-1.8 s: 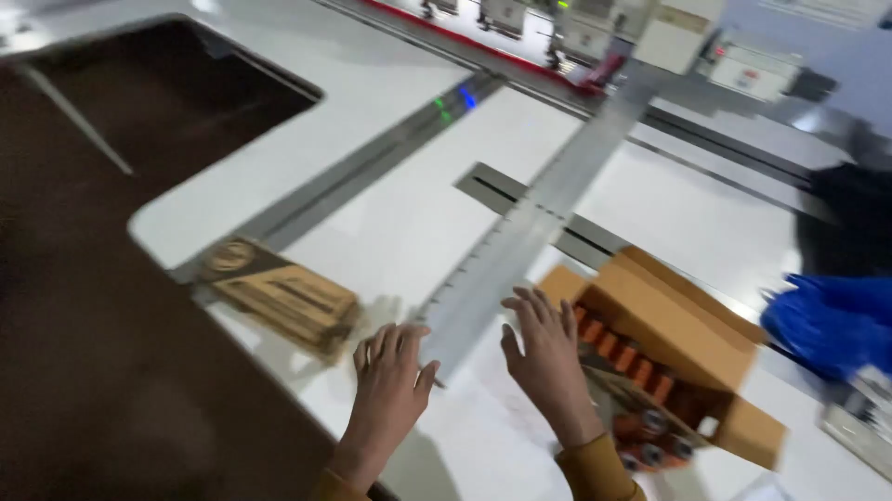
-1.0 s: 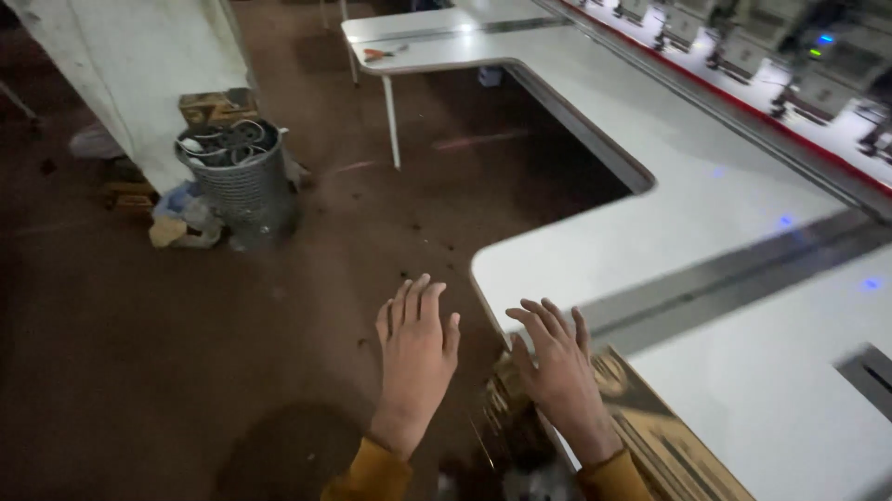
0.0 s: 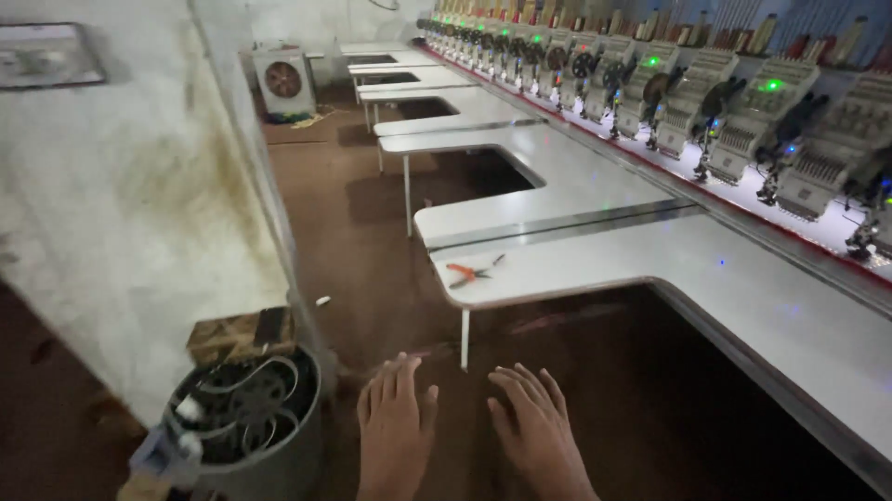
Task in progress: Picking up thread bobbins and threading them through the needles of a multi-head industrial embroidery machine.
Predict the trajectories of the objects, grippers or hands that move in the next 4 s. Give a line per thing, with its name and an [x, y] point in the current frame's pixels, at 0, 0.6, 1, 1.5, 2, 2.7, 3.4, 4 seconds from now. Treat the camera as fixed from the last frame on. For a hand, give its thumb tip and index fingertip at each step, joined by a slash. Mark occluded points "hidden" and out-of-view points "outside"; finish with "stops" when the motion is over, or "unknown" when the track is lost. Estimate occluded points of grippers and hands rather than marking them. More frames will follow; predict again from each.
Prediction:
left hand: [431, 390]/[417, 360] [404, 206]/[401, 200] [376, 157]/[373, 152] [365, 120]/[362, 116] [359, 91]/[357, 87] [385, 74]/[387, 71] [449, 85]/[453, 83] [503, 79]/[507, 78]
right hand: [493, 405]/[490, 378] [431, 214]/[432, 208] [399, 164]/[400, 159] [378, 122]/[379, 120] [370, 95]/[371, 93] [389, 79]/[393, 77] [447, 91]/[451, 90] [503, 89]/[507, 88]

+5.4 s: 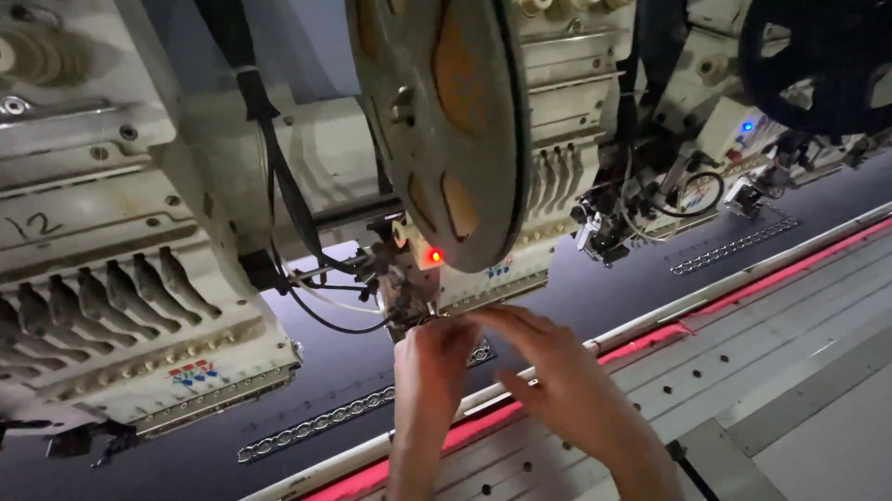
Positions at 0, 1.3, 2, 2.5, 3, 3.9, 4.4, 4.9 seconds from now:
left hand: [474, 330]/[468, 349] [450, 325]/[463, 336] [457, 325]/[462, 330] [458, 324]/[464, 333] [458, 327]/[466, 325] stops
right hand: [502, 374]/[462, 318] [472, 311]/[468, 308] [463, 314]/[461, 313] [469, 312]/[467, 307] [470, 307]/[467, 303] [471, 307]/[468, 299] [473, 304]/[468, 298] [470, 310]/[467, 306]

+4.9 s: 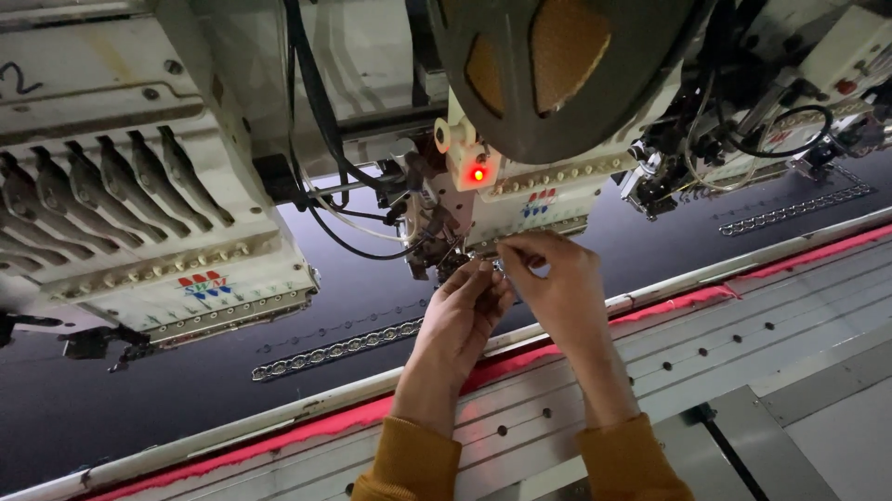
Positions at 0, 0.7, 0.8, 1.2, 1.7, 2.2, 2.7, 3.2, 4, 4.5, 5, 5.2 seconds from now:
thin embroidery thread: [488, 255] [481, 258] [481, 259] [483, 259] [484, 261] [483, 261] [481, 261] [482, 257] [484, 264] [490, 282] [472, 286] [485, 285]
left hand: [485, 266]/[489, 266] [471, 268]/[476, 269] [472, 268]/[476, 269] [468, 271]/[475, 266] [467, 270]/[475, 264] [468, 270]/[476, 265] [467, 269]/[476, 264] [476, 254]/[487, 268] [491, 297]/[488, 317] [487, 279]/[493, 275] [483, 321]/[488, 321] [477, 281]/[485, 280]
right hand: [503, 246]/[501, 242] [497, 254]/[494, 252] [496, 259]/[495, 258] [501, 257]/[500, 263] [502, 260]/[501, 267] [500, 258]/[500, 267] [497, 258]/[496, 267] [484, 255]/[490, 255] [499, 264]/[498, 255] [504, 324]/[494, 304] [481, 291]/[476, 282] [505, 323]/[490, 322]

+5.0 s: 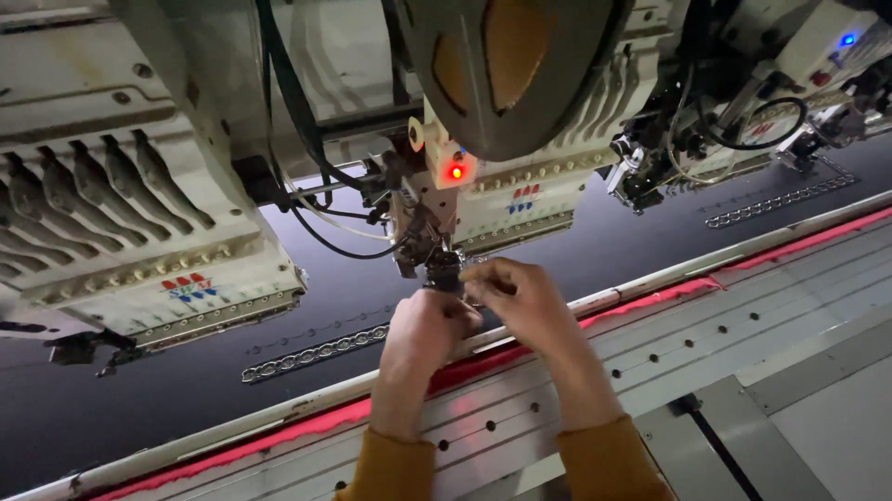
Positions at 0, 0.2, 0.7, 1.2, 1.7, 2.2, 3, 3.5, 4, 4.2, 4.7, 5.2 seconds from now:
thin embroidery thread: [461, 283] [475, 282] [455, 290] [475, 279] [465, 275] [460, 275] [460, 271] [465, 262] [462, 263] [456, 247] [459, 280] [465, 284]
left hand: [473, 317]/[478, 318] [466, 278]/[474, 276] [450, 316]/[460, 315] [477, 279]/[477, 280] [453, 275]/[457, 287] [445, 277]/[453, 278] [438, 279]/[445, 272] [454, 284]/[465, 274] [442, 295]/[462, 295] [442, 297]/[450, 312] [454, 319]/[463, 329] [442, 331]/[467, 330]
right hand: [469, 287]/[465, 278] [495, 319]/[481, 318] [456, 343]/[439, 295] [477, 300]/[469, 291] [478, 278]/[468, 276] [465, 285]/[463, 280] [473, 274]/[474, 272] [479, 263]/[474, 251] [474, 268]/[469, 271] [479, 251]/[464, 245] [461, 277]/[461, 275] [472, 280]/[486, 281]

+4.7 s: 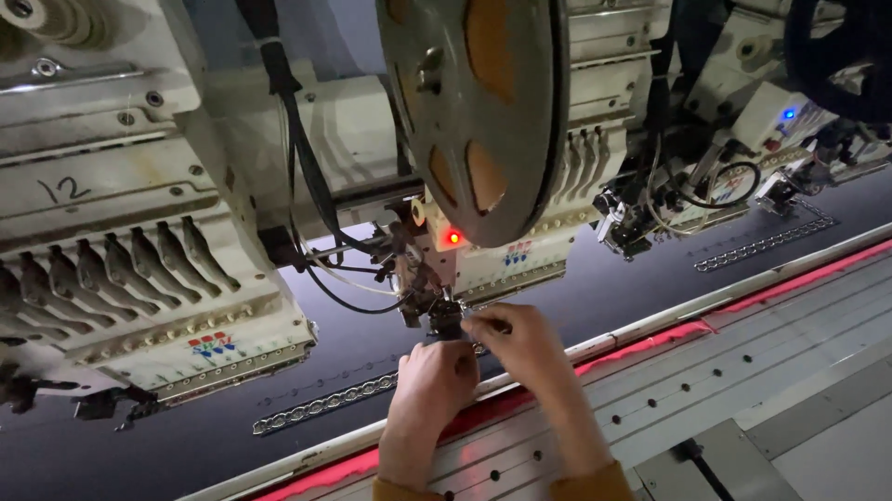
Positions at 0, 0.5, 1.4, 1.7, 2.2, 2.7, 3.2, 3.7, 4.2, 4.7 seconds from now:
thin embroidery thread: [461, 327] [468, 331] [444, 334] [440, 344] [465, 322] [457, 325] [463, 325] [456, 326] [462, 340] [434, 338]
left hand: [458, 365]/[467, 375] [446, 377]/[471, 375] [466, 355]/[465, 358] [440, 366]/[442, 367] [467, 321]/[469, 326] [454, 322]/[460, 318] [461, 341]/[470, 331] [447, 325]/[451, 324] [474, 345]/[486, 345] [432, 384]/[443, 396]
right hand: [463, 325]/[464, 322] [474, 326]/[488, 327] [449, 349]/[434, 331] [439, 310]/[428, 385] [478, 327]/[474, 332] [455, 350]/[452, 353] [474, 357]/[461, 309] [473, 336]/[469, 341] [469, 391]/[451, 398] [428, 333]/[437, 352]

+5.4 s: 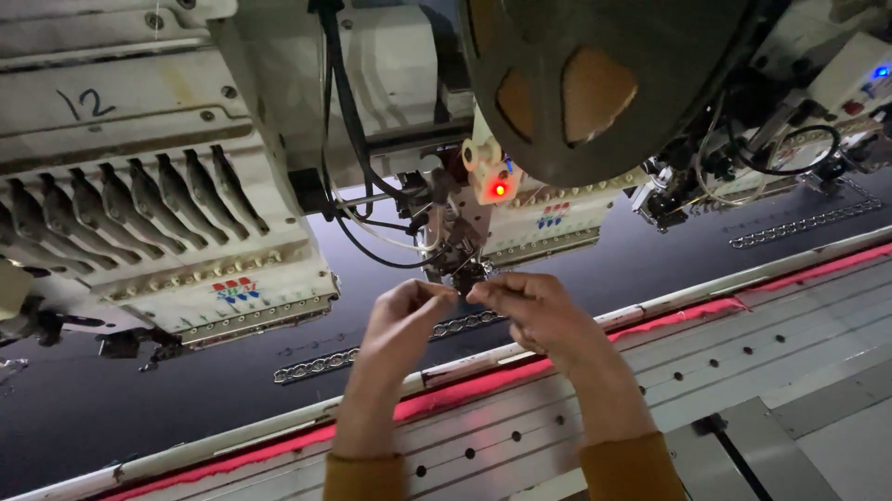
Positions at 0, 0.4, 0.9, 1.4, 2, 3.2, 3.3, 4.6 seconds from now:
thin embroidery thread: [464, 294] [464, 287] [469, 282] [471, 291] [473, 300] [468, 290] [472, 284] [477, 277]
left hand: [454, 301]/[457, 298] [450, 292]/[461, 306] [455, 278]/[482, 322] [466, 291]/[469, 299] [464, 310]/[472, 305] [446, 286]/[449, 296] [445, 283]/[447, 293] [457, 289]/[454, 299]
right hand: [475, 289]/[472, 298] [479, 294]/[470, 288] [493, 292]/[485, 283] [485, 300]/[475, 293] [482, 315]/[472, 313] [479, 295]/[476, 290] [488, 287]/[487, 281] [495, 273]/[495, 272]

